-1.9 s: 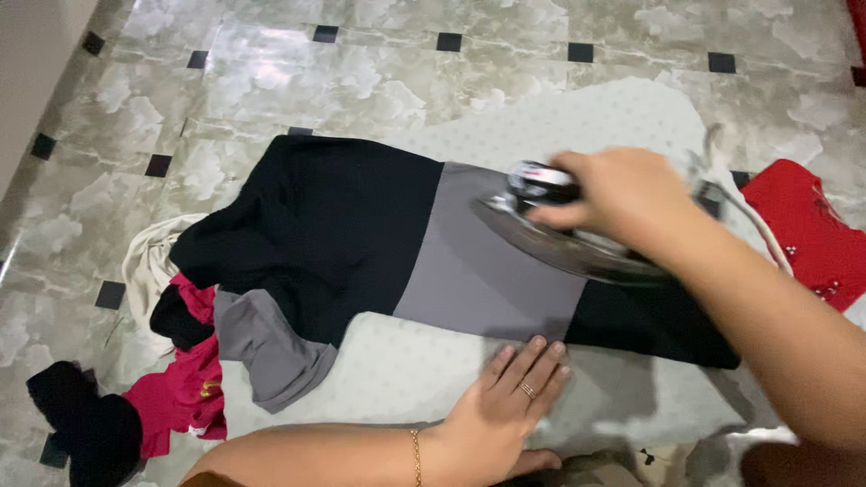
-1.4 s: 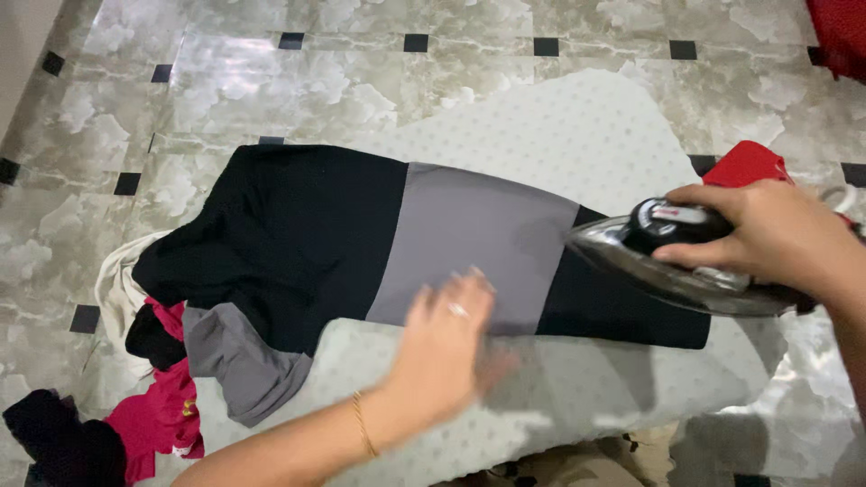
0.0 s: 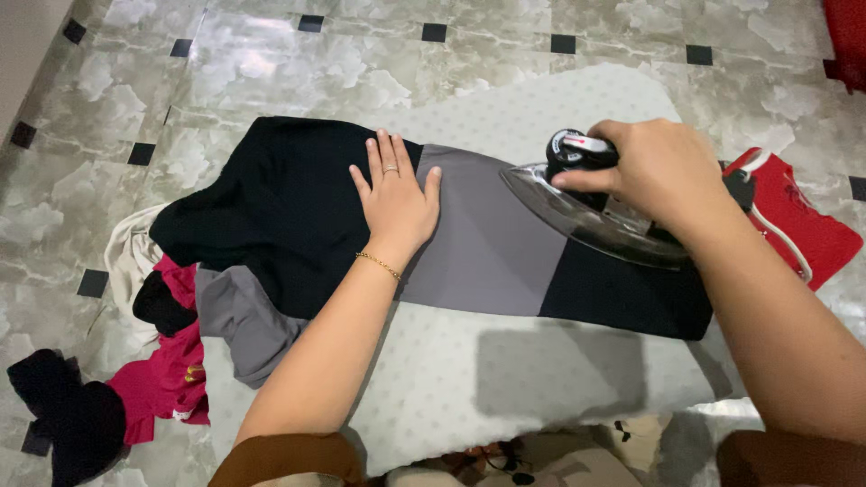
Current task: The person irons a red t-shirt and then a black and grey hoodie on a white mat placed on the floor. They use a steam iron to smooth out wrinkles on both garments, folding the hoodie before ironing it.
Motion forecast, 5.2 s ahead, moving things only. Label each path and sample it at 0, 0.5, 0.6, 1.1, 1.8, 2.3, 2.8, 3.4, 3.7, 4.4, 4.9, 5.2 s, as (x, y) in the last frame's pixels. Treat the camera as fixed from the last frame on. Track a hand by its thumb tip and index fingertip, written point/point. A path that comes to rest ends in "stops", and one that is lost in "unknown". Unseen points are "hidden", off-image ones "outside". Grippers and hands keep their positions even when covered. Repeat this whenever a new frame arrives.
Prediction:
black and silver steam iron: (605, 211) (595, 268) (568, 235) (550, 235) (483, 159) (516, 264) (486, 162) (465, 215) (417, 154) (426, 210) (393, 169) (454, 246)
left hand: (435, 172)/(391, 137) (432, 171)/(397, 135) (420, 167)/(390, 131) (393, 152)/(364, 118) (338, 118)/(329, 94) (321, 118)/(317, 97) (317, 117)/(311, 93) (228, 121)/(248, 100) (212, 124)/(234, 109) (204, 124)/(228, 110) (199, 130)/(222, 115) (207, 126)/(232, 113)
right hand: (555, 190)/(593, 144) (551, 282)/(584, 223) (525, 238)/(563, 187) (508, 253)/(539, 205) (426, 139)/(466, 99) (469, 278)/(500, 217) (433, 145)/(468, 94) (421, 227)/(459, 187) (349, 136)/(397, 99) (387, 226)/(424, 183) (333, 160)/(375, 116) (415, 264)/(450, 212)

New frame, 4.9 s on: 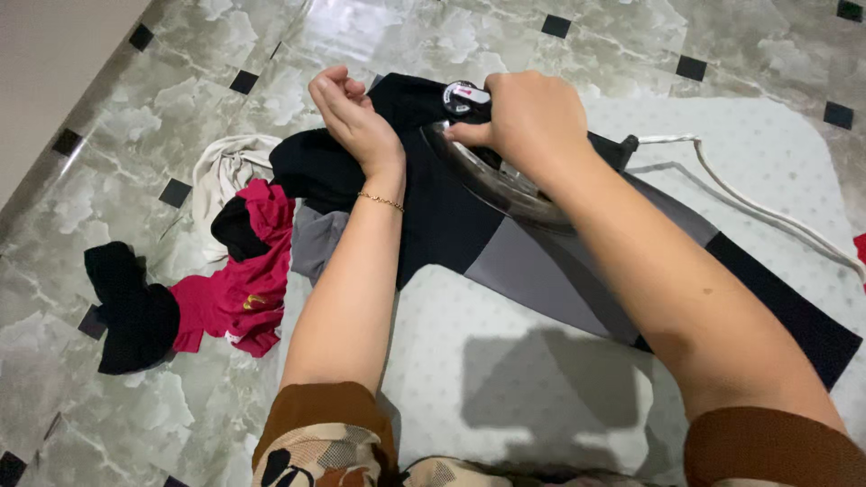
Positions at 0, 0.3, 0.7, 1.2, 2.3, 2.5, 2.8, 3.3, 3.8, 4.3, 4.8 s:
black and silver steam iron: (503, 165) (551, 259) (612, 242) (571, 192) (513, 214) (550, 271) (514, 223) (525, 242) (665, 271) (685, 274) (795, 354)
left hand: (324, 81)/(347, 71) (333, 79)/(357, 71) (336, 76)/(359, 71) (374, 72)/(359, 68) (376, 114)/(358, 117) (378, 115)/(357, 104) (380, 102)/(364, 84) (380, 105)/(356, 90) (475, 155)/(451, 145) (501, 194)/(470, 190) (563, 366)/(557, 290)
right hand: (448, 142)/(501, 107) (510, 267)/(553, 223) (561, 247)/(612, 208) (514, 174)/(561, 144) (461, 216)/(506, 173) (497, 278)/(537, 226) (460, 226)/(510, 176) (476, 249)/(518, 205) (619, 269)/(670, 225) (637, 275)/(679, 228) (745, 348)/(821, 310)

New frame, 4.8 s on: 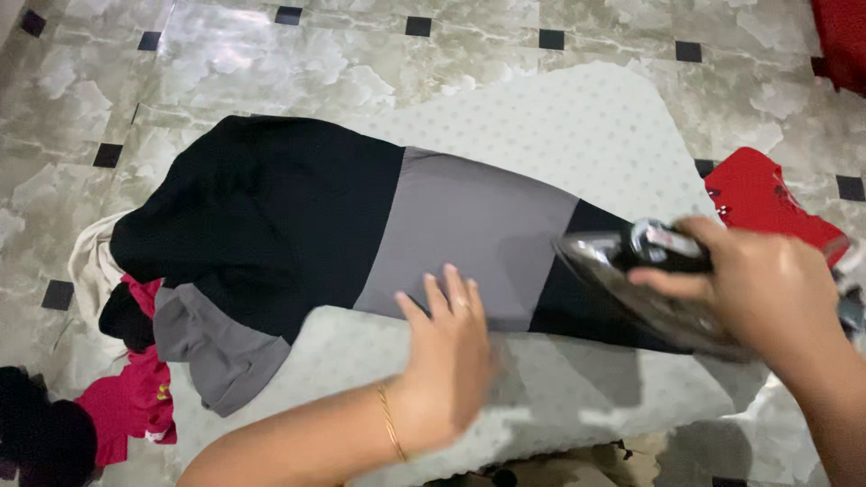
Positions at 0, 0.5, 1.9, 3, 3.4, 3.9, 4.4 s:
black and silver steam iron: (677, 284) (656, 259) (599, 248) (673, 296) (651, 319) (634, 253) (545, 220)
left hand: (487, 356)/(463, 284) (526, 406)/(501, 315) (481, 405)/(478, 325) (481, 398)/(482, 326) (504, 426)/(481, 333) (504, 417)/(486, 328) (504, 413)/(484, 328)
right hand: (636, 291)/(689, 237) (618, 258)/(659, 207) (550, 266)/(588, 207) (644, 307)/(678, 251) (612, 338)/(645, 278) (587, 250)/(628, 201) (488, 223)/(532, 167)

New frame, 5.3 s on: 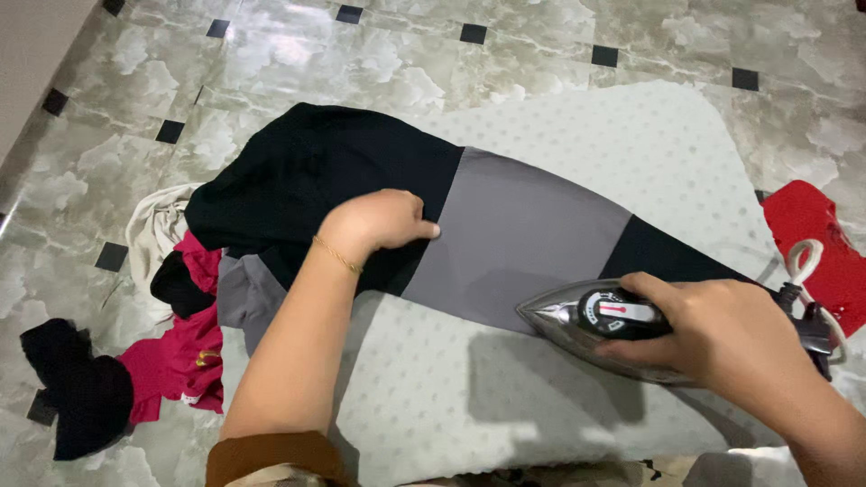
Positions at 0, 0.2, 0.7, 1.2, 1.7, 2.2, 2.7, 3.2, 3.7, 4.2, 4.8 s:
black and silver steam iron: (643, 329) (586, 316) (618, 312) (757, 254) (719, 72) (716, 102) stops
black and grey pants: (426, 243) (426, 243) (426, 243) (426, 243) (426, 243) (426, 243) (422, 219) (350, 184) (395, 166) (496, 197) (425, 257)
left hand: (441, 230)/(413, 230) (433, 208)/(413, 227) (437, 220)/(410, 221) (573, 358)/(571, 266) (568, 366)/(579, 284) (457, 200)/(436, 146) (286, 185)/(256, 173) (268, 99)/(297, 99) (335, 5)/outside (230, 64)/outside (275, 259)/(282, 256)
right hand: (602, 357)/(628, 296) (523, 340)/(551, 279) (566, 339)/(587, 276) (741, 238)/(778, 217) (767, 110)/(791, 87) (689, 218)/(731, 205) (635, 274)/(647, 257) (445, 156)/(431, 69) (389, 296)/(402, 269) (710, 257)/(664, 201) (687, 367)/(717, 274)

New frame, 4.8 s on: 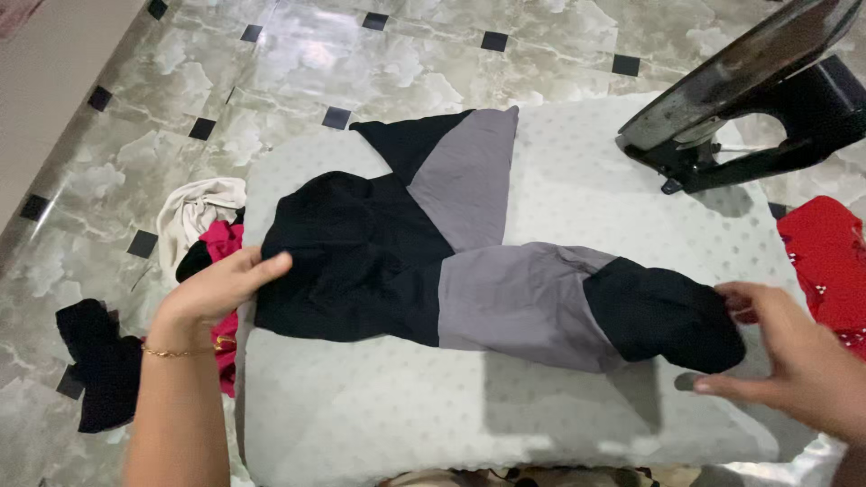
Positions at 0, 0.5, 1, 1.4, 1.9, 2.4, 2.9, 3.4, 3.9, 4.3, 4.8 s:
black and grey pants: (440, 264) (409, 296) (409, 319) (415, 331) (411, 320) (410, 293) (420, 295) (414, 301) (418, 300) (442, 275) (422, 278)
left hand: (293, 262)/(298, 261) (244, 272)/(237, 237) (384, 276)/(382, 244) (461, 267)/(440, 217) (425, 167)/(407, 135) (299, 70)/(277, 52) (403, 238)/(400, 228) (393, 249)/(383, 233) (396, 239)/(389, 226) (426, 215)/(418, 206) (539, 332)/(549, 264)
right hand: (699, 381)/(729, 288) (801, 352)/(791, 329) (754, 424)/(765, 399) (779, 395)/(773, 394) (808, 368)/(794, 373) (807, 380)/(795, 358) (830, 372)/(851, 347) (722, 334)/(720, 313) (860, 357)/(851, 357) (755, 252)/(766, 263) (773, 363)/(784, 354)

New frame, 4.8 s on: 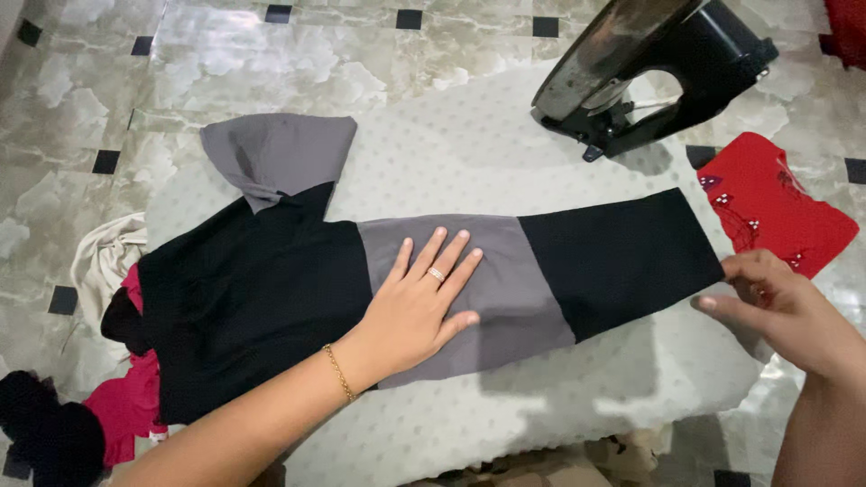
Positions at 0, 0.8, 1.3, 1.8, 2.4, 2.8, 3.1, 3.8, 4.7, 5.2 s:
black and grey pants: (368, 284) (378, 294) (386, 308) (375, 300) (370, 296) (372, 304) (386, 313) (385, 320) stops
left hand: (478, 324)/(477, 254) (381, 406)/(392, 383) (388, 429)/(391, 414) (369, 385)/(364, 376) (361, 377)/(352, 369) (377, 411)/(362, 387) (391, 435)/(391, 421) (390, 446)/(397, 434) (238, 350)/(169, 358) (226, 343)/(181, 366)
right hand: (708, 306)/(717, 295) (676, 255)/(691, 231) (697, 250)/(719, 221) (712, 351)/(737, 315) (710, 321)/(730, 297) (764, 309)/(773, 295) (760, 342)/(772, 311) (687, 265)/(703, 251) (361, 269)/(390, 248) (383, 342)/(396, 315)

